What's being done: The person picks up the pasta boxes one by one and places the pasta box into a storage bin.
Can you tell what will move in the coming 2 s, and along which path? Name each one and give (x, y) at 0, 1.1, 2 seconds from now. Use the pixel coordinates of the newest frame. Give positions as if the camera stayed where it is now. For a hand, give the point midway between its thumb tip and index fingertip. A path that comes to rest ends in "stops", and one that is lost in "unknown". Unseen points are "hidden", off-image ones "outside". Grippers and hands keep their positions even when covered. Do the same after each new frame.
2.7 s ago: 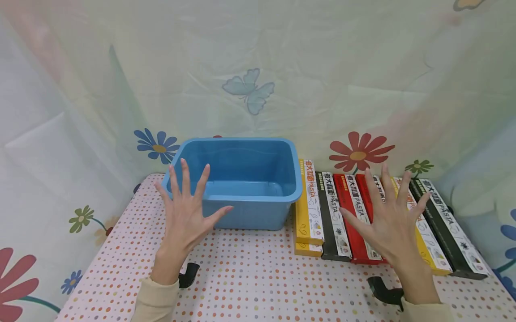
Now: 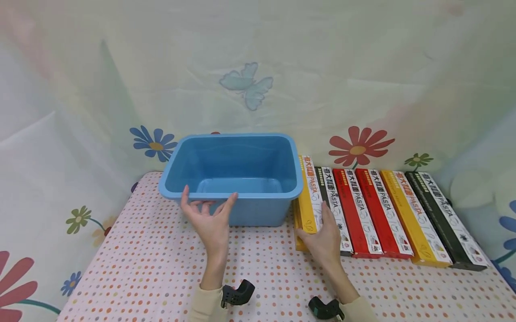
yellow pasta box: (310, 195) (307, 165) (239, 174)
right hand: (324, 215) (347, 190) (276, 173)

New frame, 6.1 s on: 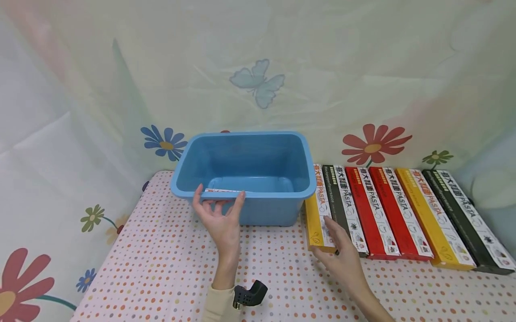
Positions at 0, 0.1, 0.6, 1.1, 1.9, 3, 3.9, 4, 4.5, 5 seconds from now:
yellow pasta box: (319, 207) (319, 207) (319, 207) (319, 207) (318, 207) (315, 205) (315, 204) (314, 204) (316, 207) (354, 203)
right hand: (331, 231) (332, 230) (335, 231) (334, 232) (340, 227) (329, 231) (326, 227) (329, 229) (333, 230) (380, 232)

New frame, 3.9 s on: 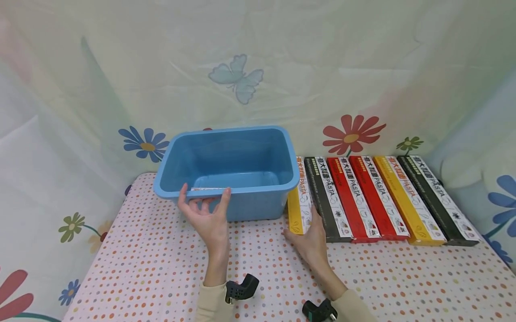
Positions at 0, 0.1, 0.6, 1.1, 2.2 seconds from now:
yellow pasta box: (300, 196) (300, 196) (301, 199) (336, 192) (250, 148)
right hand: (312, 218) (314, 219) (318, 220) (361, 217) (293, 150)

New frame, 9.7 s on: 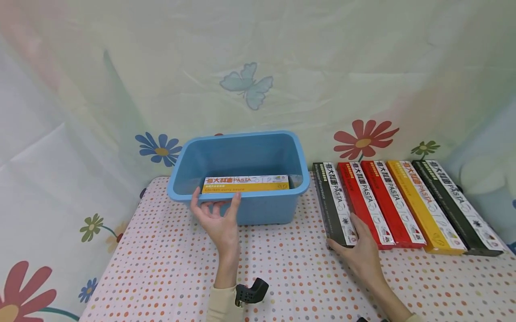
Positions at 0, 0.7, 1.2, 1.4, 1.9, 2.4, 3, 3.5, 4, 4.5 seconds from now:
black pasta box: (334, 204) (333, 204) (331, 203) (331, 205) (337, 205) (343, 165) (263, 143) (244, 161) (240, 176) (242, 182)
right hand: (352, 227) (349, 227) (353, 228) (354, 228) (363, 229) (372, 190) (309, 162) (287, 166) (278, 171) (276, 177)

